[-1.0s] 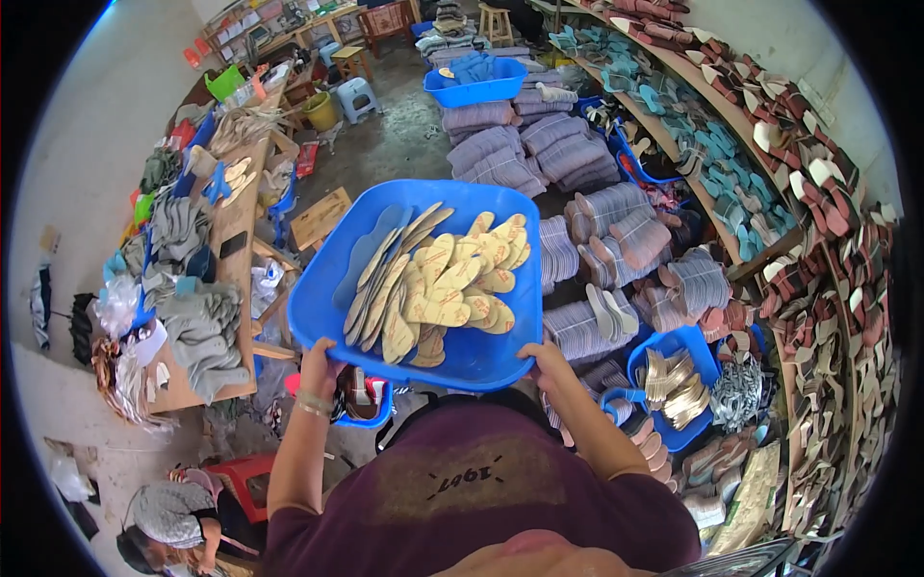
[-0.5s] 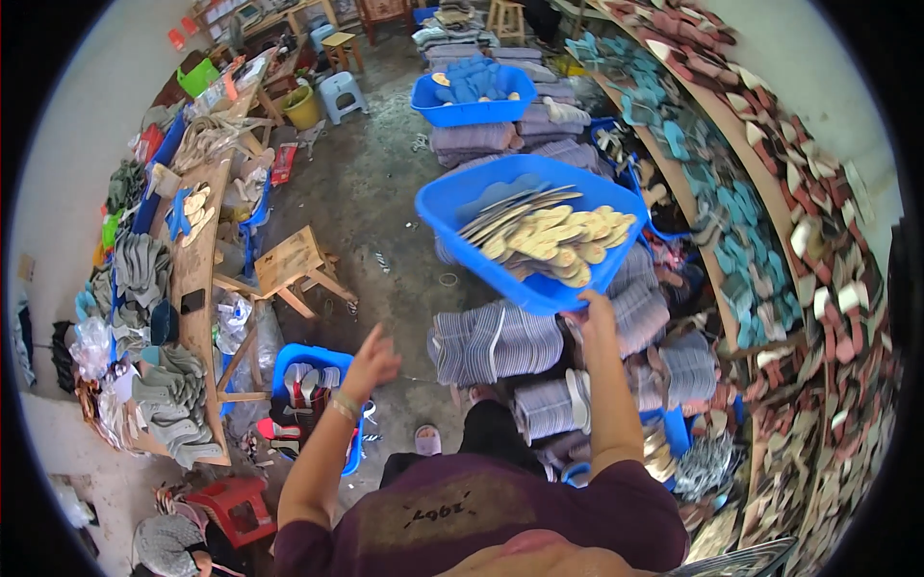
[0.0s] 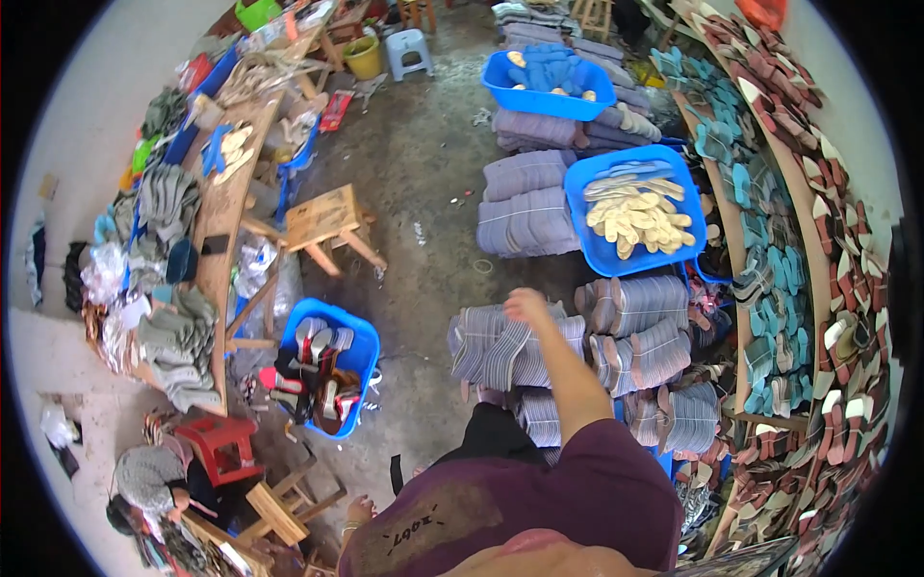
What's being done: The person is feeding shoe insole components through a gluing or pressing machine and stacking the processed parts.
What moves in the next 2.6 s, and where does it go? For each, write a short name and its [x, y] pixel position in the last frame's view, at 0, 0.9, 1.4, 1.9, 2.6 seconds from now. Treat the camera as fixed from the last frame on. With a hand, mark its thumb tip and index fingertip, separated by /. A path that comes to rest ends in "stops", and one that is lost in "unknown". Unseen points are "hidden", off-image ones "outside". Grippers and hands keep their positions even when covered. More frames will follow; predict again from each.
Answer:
left hand: [369, 503]/[370, 502] outside outside outside outside
right hand: [512, 299]/[509, 294] [342, 533]/[337, 529] outside outside outside

